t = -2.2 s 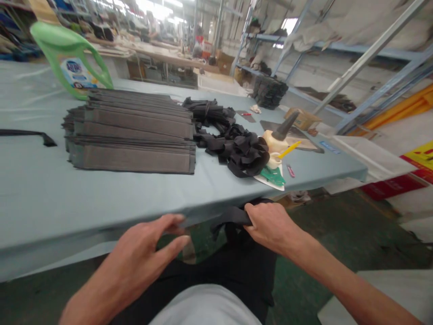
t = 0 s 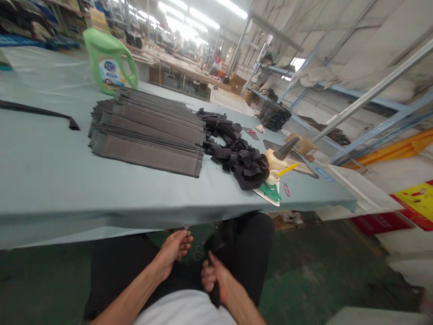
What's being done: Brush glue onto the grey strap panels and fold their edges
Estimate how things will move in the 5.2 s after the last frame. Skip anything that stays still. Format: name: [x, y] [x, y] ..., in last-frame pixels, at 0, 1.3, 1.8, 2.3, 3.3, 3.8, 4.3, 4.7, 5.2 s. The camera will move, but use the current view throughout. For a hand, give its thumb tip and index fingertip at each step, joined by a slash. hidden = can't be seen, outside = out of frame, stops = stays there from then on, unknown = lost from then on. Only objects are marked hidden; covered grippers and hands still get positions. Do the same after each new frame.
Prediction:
bundle of black fabric strips: hidden [280, 220] [252, 229] [225, 237] [227, 242] [231, 248] [219, 244] [237, 261] [279, 234]
left hand: [188, 231]/[190, 237] [192, 226]/[204, 235] [192, 233]/[197, 239] [193, 242]/[194, 246] [195, 245]/[197, 249] unknown

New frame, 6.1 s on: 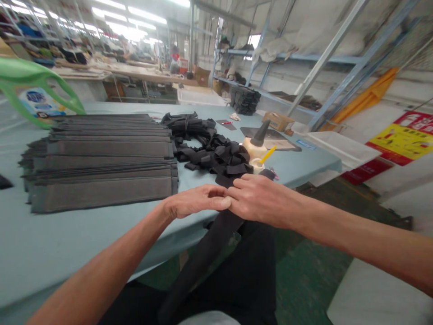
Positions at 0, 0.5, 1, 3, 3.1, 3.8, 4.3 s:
bundle of black fabric strips: [220, 233] [199, 218] [187, 221] [233, 258] [209, 252] [223, 236] [231, 257]
left hand: [236, 213]/[233, 209] [213, 203]/[205, 209] [192, 216]/[193, 222] unknown
right hand: [235, 199]/[235, 205] [206, 176]/[206, 159] [197, 194]/[190, 208] [208, 256]/[213, 284] [205, 255]/[209, 276] [231, 242]/[232, 258] [221, 263]/[226, 259]

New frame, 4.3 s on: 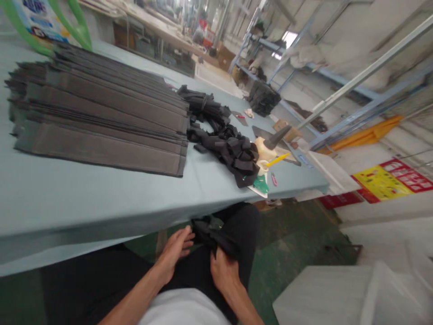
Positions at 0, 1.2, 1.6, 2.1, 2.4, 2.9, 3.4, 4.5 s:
bundle of black fabric strips: [220, 242] [217, 227] [232, 213] [213, 225] [227, 222] [223, 193] [207, 184] [204, 176]
left hand: [195, 224]/[195, 229] [205, 209]/[218, 216] [179, 191]/[200, 193] [208, 218]/[216, 227] [212, 219]/[226, 224] [228, 192]/[228, 193] [220, 180]/[215, 187] [208, 170]/[203, 174]
right hand: [210, 245]/[214, 242] [229, 253]/[228, 243] [238, 214]/[228, 222] [212, 247]/[214, 240] [235, 221]/[223, 237] [223, 198]/[214, 210] [222, 189]/[218, 195] [220, 163]/[221, 174]

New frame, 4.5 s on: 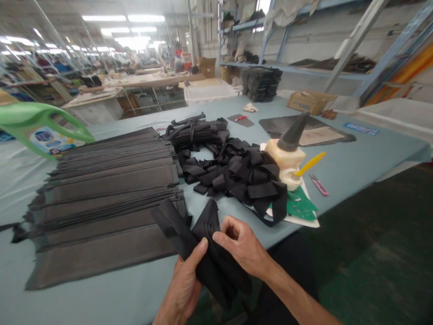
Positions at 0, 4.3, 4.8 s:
single black fabric strip: hidden [223, 201] [261, 225]
right hand: [213, 232]/[225, 238] [216, 179]/[223, 186] [243, 198]/[242, 206]

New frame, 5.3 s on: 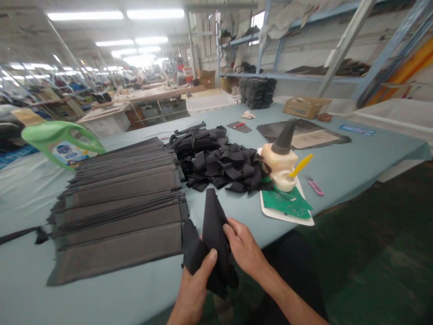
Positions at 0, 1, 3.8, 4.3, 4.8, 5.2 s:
bundle of black fabric strips: [211, 246] [214, 239] [201, 139] stops
left hand: [213, 249]/[212, 241] [215, 227]/[215, 235] [201, 145]/[199, 149] unknown
right hand: [224, 222]/[221, 232] [213, 223]/[211, 235] unknown

